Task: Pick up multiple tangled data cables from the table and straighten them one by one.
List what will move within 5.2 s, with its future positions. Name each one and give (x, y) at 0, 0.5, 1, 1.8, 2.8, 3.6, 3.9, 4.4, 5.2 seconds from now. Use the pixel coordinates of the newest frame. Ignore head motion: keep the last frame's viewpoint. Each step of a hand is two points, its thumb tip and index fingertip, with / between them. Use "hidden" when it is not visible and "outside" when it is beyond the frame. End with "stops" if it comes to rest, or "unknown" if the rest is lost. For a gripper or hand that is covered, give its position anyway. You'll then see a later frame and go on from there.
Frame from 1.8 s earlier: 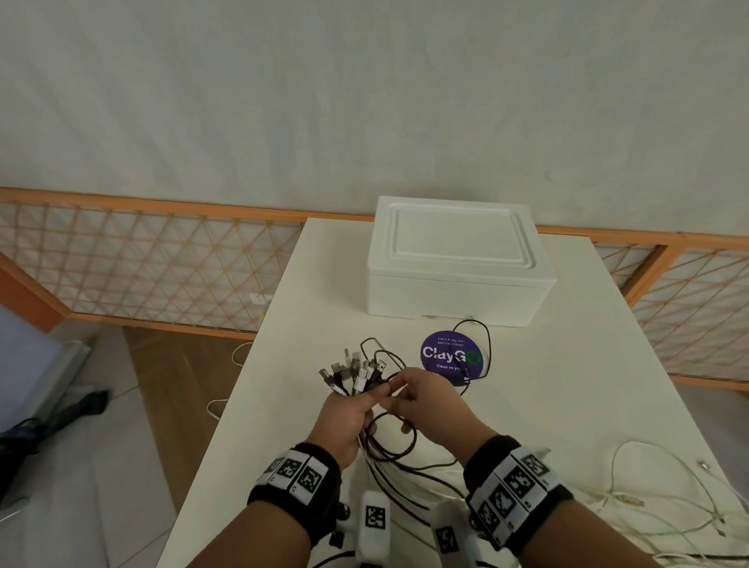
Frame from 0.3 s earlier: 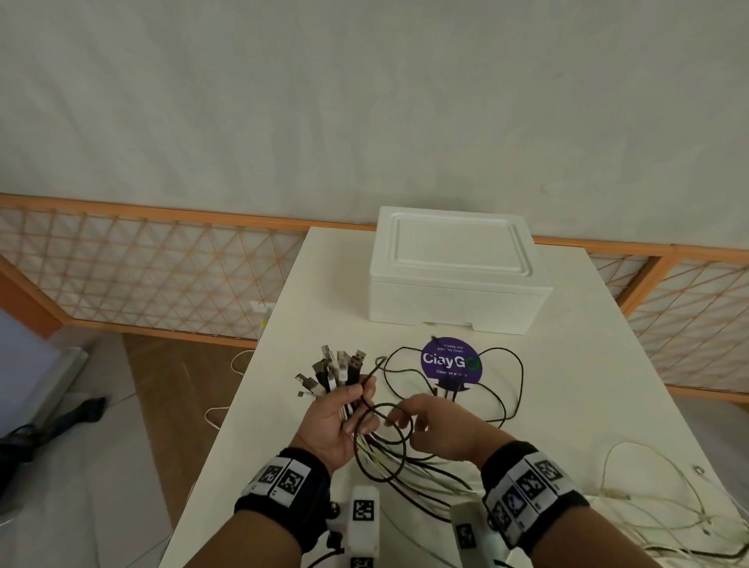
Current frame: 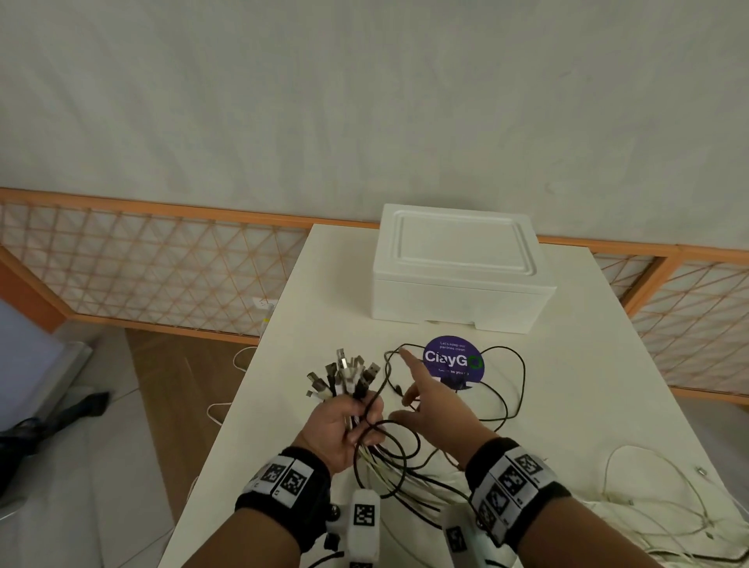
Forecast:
bundle of black and white data cables: (369, 445) (366, 445) (371, 444) (392, 485) (419, 458) (385, 454) (390, 440) (393, 443) (404, 447)
thin black data cable: (497, 392) (497, 392) (497, 392) (497, 392) (497, 392) (481, 395) (501, 390) (510, 394) (521, 386)
left hand: (373, 414)/(374, 416) (375, 396)/(386, 391) (384, 391)/(390, 395) (354, 397)/(343, 414) (325, 373)/(329, 386) (359, 387)/(380, 399) (391, 387)/(394, 386) (392, 391)/(402, 398) (416, 408)/(419, 405)
right hand: (389, 414)/(395, 354) (396, 403)/(387, 406) (407, 406)/(401, 387) (601, 431)/(658, 407) (490, 491)/(524, 489) (443, 427)/(438, 424) (389, 402)/(391, 402) (404, 384)/(404, 382) (362, 409)/(351, 365)

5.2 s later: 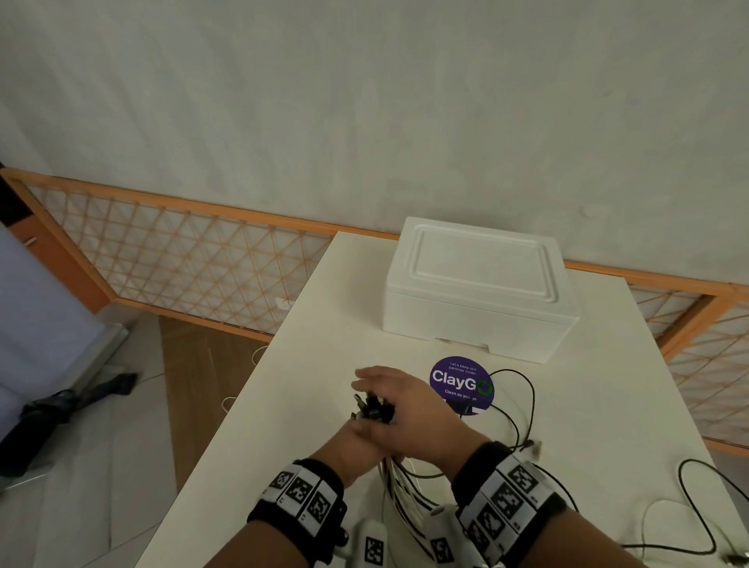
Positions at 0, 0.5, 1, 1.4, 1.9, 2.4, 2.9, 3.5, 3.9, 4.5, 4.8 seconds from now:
bundle of black and white data cables: (391, 468) (387, 470) (391, 465) (392, 471) (380, 444) (376, 455) (378, 463) (377, 474) (368, 474) (377, 435) (403, 445)
thin black data cable: (515, 422) (512, 421) (513, 422) (514, 422) (505, 423) (503, 423) (506, 417) (502, 418) (489, 445) hidden hidden
left hand: (408, 430)/(412, 427) (404, 433)/(406, 438) (409, 438)/(416, 427) (400, 417)/(407, 433) (361, 373)/(387, 385) (364, 384)/(382, 412) (333, 374)/(327, 416) (331, 380)/(323, 425) (244, 387)/(246, 421) (345, 369)/(349, 410) (253, 381)/(260, 404)
right hand: (352, 423)/(347, 376) (349, 410)/(333, 390) (359, 403)/(363, 399) (346, 404)/(348, 377) (378, 417)/(371, 426) (374, 436)/(386, 444) (441, 422)/(433, 422) (465, 414)/(444, 401) (689, 464)/(668, 445) (384, 460)/(378, 428) (544, 471)/(548, 460)

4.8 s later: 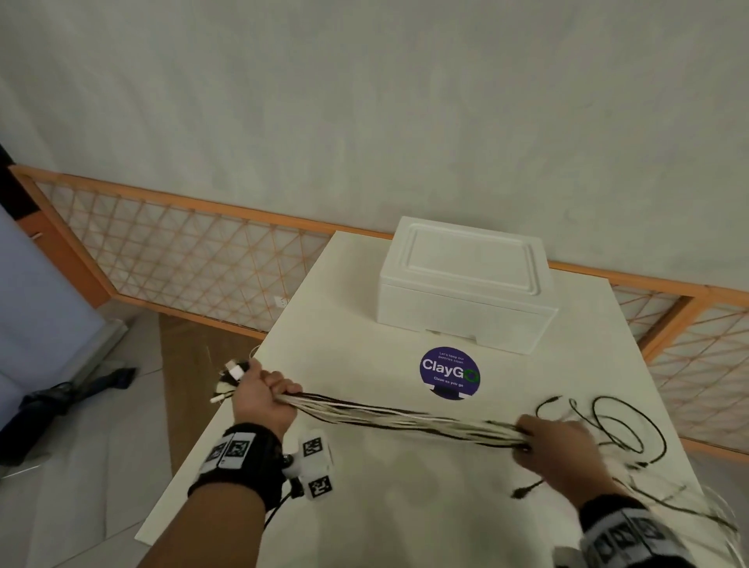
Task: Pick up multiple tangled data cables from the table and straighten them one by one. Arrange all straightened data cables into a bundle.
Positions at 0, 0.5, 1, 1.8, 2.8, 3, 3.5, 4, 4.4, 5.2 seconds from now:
bundle of black and white data cables: (392, 419) (371, 410) (315, 376) (332, 355) (357, 358) (367, 368) (388, 370) (374, 374) (375, 374) (360, 362)
left hand: (254, 359)/(260, 378) (322, 341)/(339, 355) (313, 385)/(336, 366) (363, 413)/(363, 365) (346, 374)/(331, 386) (370, 404)/(379, 344) (313, 347)/(315, 350) (356, 366)/(352, 371) (284, 345)/(282, 357) (327, 344)/(323, 353)
right hand: (522, 445)/(526, 436) (419, 403)/(426, 340) (313, 390)/(321, 382) (310, 359)/(315, 355) (386, 372)/(398, 377) (372, 380)/(380, 381) (459, 404)/(457, 394) (366, 388)/(373, 329) (479, 418)/(475, 414) (376, 387)/(383, 388)

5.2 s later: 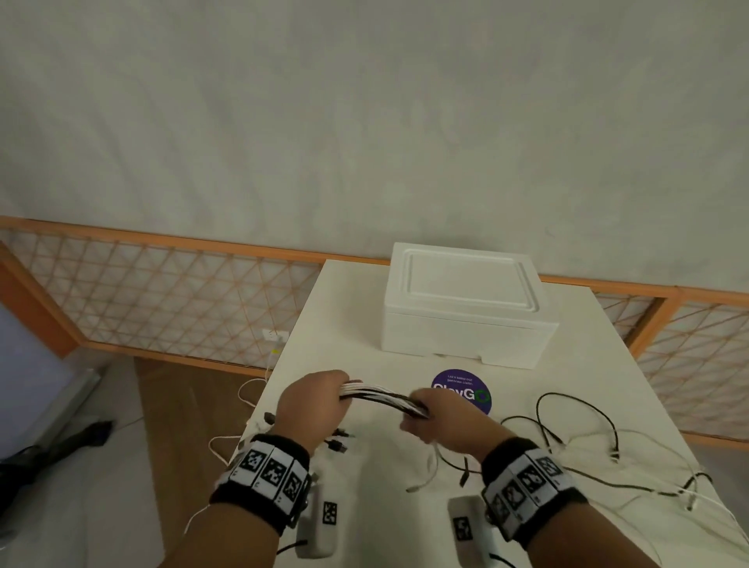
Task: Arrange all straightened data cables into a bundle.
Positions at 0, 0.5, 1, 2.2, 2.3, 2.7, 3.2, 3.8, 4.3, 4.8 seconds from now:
bundle of black and white data cables: (384, 398) (390, 397) (433, 409) (424, 403) (427, 400) (428, 401) (429, 383) (407, 390) (405, 392) (438, 411)
left hand: (347, 382)/(344, 392) (355, 448)/(350, 365) (410, 401)/(401, 405) (334, 370)/(333, 377) (349, 370)/(348, 378) (379, 357)/(377, 368) (378, 346)/(379, 357) (334, 348)/(332, 361) (357, 349)/(346, 370) (328, 366)/(327, 376)
right hand: (403, 422)/(410, 423) (433, 411)/(439, 412) (445, 429)/(448, 417) (616, 486)/(598, 425) (552, 426)/(539, 377) (455, 458)/(445, 462) (457, 413)/(451, 410) (570, 417)/(575, 417) (447, 448)/(440, 430) (654, 464)/(641, 458)

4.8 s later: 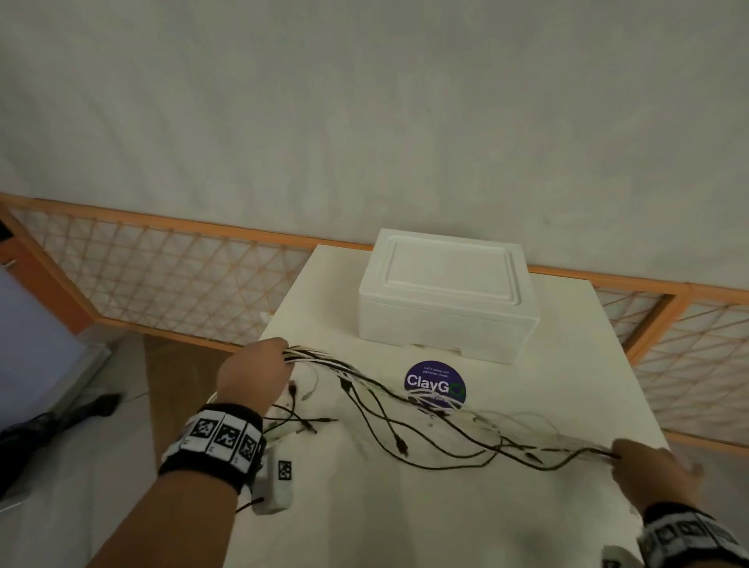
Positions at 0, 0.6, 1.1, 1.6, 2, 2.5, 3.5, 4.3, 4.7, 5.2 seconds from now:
bundle of black and white data cables: (398, 404) (356, 381) (387, 395) (398, 404) (411, 408) (395, 392) (398, 383) (391, 387) (388, 394) (383, 398)
left hand: (285, 353)/(284, 363) (344, 372)/(343, 373) (369, 403)/(384, 357) (338, 385)/(332, 388) (337, 375)/(330, 376) (378, 383)/(379, 385) (405, 418)/(411, 353) (415, 323)/(425, 332) (415, 339)/(404, 315) (416, 366)/(405, 315)
right hand: (625, 471)/(612, 464) (354, 390)/(351, 377) (392, 398)/(388, 398) (483, 447)/(474, 436) (592, 500)/(591, 438) (390, 395)/(390, 360) (403, 395)/(409, 382) (410, 388)/(388, 349) (412, 414)/(399, 392) (411, 404)/(405, 390)

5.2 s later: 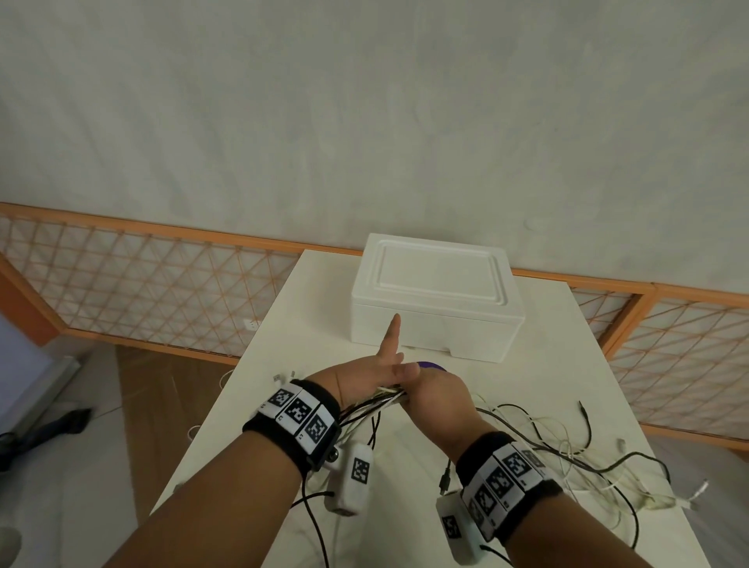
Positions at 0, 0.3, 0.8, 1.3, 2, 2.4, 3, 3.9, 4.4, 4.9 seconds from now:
bundle of black and white data cables: (384, 397) (394, 377) (396, 384) (354, 401) (339, 407) (339, 428) (322, 430) (316, 434) stops
left hand: (422, 362)/(402, 316) (390, 409)/(397, 362) (361, 390)/(358, 385) (345, 412)/(349, 385) (321, 352)/(312, 366) (310, 354)/(298, 369) (345, 377)/(336, 394) (349, 402)/(343, 394) (343, 388)/(335, 387) (346, 403)/(341, 387)
right hand: (409, 402)/(403, 389) (420, 381)/(415, 357) (435, 437)/(447, 344) (343, 422)/(358, 394) (347, 425)/(365, 424) (353, 486)/(382, 453) (301, 321)/(348, 300) (281, 343)/(277, 357) (295, 325)/(306, 315) (288, 369)/(293, 344)

